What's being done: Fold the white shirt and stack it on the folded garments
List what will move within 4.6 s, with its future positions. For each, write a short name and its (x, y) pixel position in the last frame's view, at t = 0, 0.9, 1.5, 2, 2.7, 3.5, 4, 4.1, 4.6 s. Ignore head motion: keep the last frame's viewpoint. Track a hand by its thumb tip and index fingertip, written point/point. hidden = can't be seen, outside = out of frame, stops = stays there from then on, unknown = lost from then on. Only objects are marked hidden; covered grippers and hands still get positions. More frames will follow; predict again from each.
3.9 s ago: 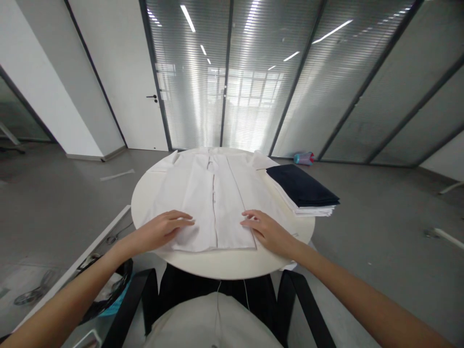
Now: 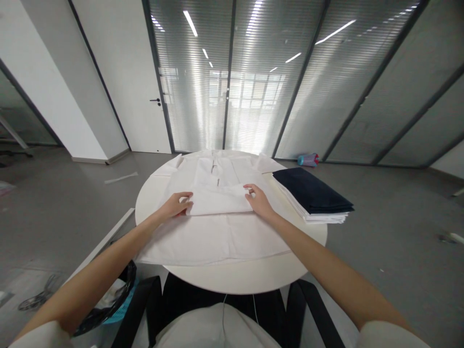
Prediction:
left hand: (193, 203)/(192, 195) (213, 205)/(211, 192) (195, 188)/(194, 179) (202, 187)/(205, 181) (211, 203)/(207, 190) (203, 158)/(199, 156) (205, 156)/(204, 155) (203, 154)/(203, 153) (199, 182)/(203, 178)
right hand: (247, 195)/(243, 188) (212, 206)/(214, 193) (243, 185)/(243, 183) (244, 186)/(242, 181) (228, 198)/(233, 190) (230, 161)/(233, 160) (229, 157)/(228, 156) (232, 155)/(230, 154) (237, 182)/(234, 180)

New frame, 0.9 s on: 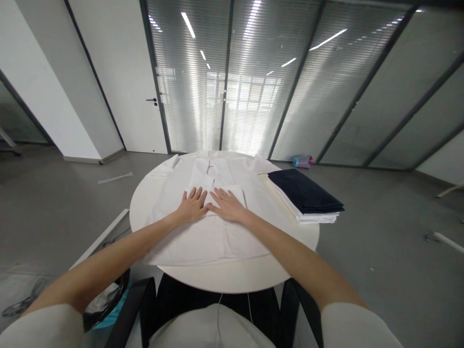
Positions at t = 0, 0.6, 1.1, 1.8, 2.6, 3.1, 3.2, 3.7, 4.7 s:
left hand: (209, 206)/(207, 193) (191, 188)/(191, 179) (199, 187)/(201, 182) (207, 203)/(203, 190) (199, 159)/(196, 156) (201, 156)/(201, 155) (199, 155)/(199, 153) (196, 182)/(199, 178) (199, 186)/(199, 183)
right hand: (207, 206)/(210, 193) (239, 186)/(238, 184) (240, 186)/(238, 181) (224, 199)/(229, 191) (226, 162)/(229, 161) (226, 158)/(224, 157) (228, 156)/(226, 155) (233, 183)/(230, 181) (231, 187)/(232, 184)

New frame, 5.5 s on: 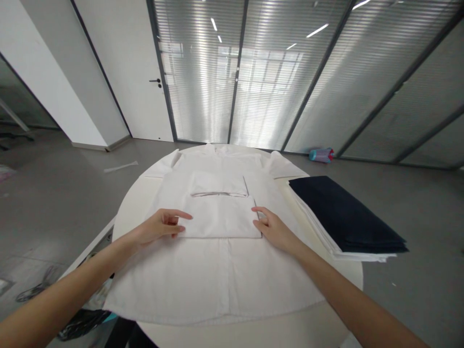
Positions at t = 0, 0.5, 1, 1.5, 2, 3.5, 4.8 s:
white shirt folded into a rectangle: (220, 204) (220, 204) (220, 204) (219, 206) (219, 206) (219, 180) (220, 182)
left hand: (186, 229)/(191, 221) (182, 226)/(186, 225) (214, 231)/(220, 208) (195, 196)/(199, 191) (192, 228)/(201, 213) (206, 169)/(208, 168) unknown
right hand: (255, 221)/(250, 212) (256, 228)/(252, 224) (226, 231)/(228, 209) (246, 195)/(240, 193) (245, 227)/(242, 219) (231, 167)/(229, 164) (235, 171)/(237, 167)

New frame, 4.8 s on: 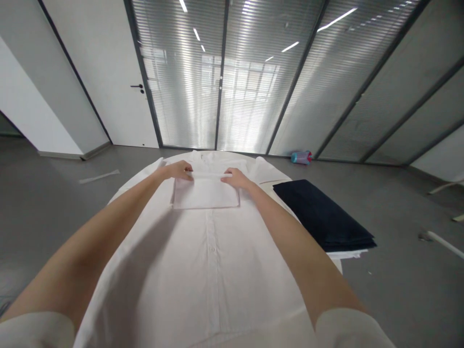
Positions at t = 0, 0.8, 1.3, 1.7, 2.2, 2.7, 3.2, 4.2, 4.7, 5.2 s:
white shirt folded into a rectangle: (207, 190) (208, 204) (209, 202) (209, 203) (213, 203) (212, 202) (283, 184) (327, 212) (323, 213) (323, 213)
right hand: (222, 179)/(224, 174) (206, 189)/(205, 183) (222, 197)/(229, 187) (235, 192)/(242, 198) (232, 194)/(236, 185) (233, 194)/(238, 191) (314, 183)/(316, 177) (361, 206)/(360, 196) (321, 215)/(333, 203) (328, 224)/(343, 213)

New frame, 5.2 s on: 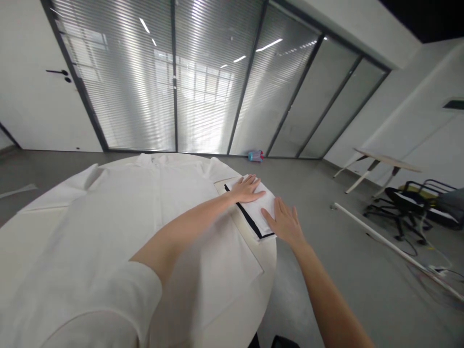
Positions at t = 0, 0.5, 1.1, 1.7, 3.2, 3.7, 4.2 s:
white short-sleeved button-up shirt: (152, 215) (152, 215) (152, 215) (152, 215) (152, 215) (142, 214) hidden
left hand: (264, 193)/(260, 180) (151, 179)/(139, 166) (136, 179)/(124, 173) (112, 182)/(104, 177) (109, 182)/(107, 183) stops
right hand: (265, 210)/(275, 200) (194, 189)/(196, 181) (175, 182)/(184, 177) (198, 170)/(205, 167) (214, 174)/(228, 172) (216, 167)/(226, 164) unknown

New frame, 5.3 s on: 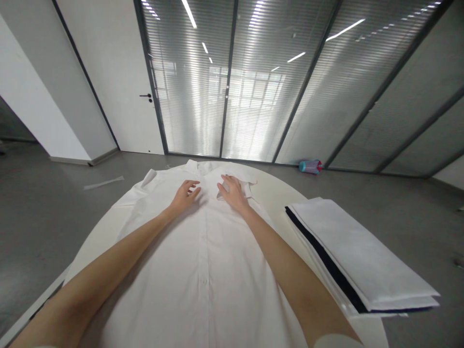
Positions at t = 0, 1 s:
left hand: (201, 187)/(202, 184) (220, 190)/(213, 182)
right hand: (218, 185)/(219, 177) (189, 226)/(194, 216)

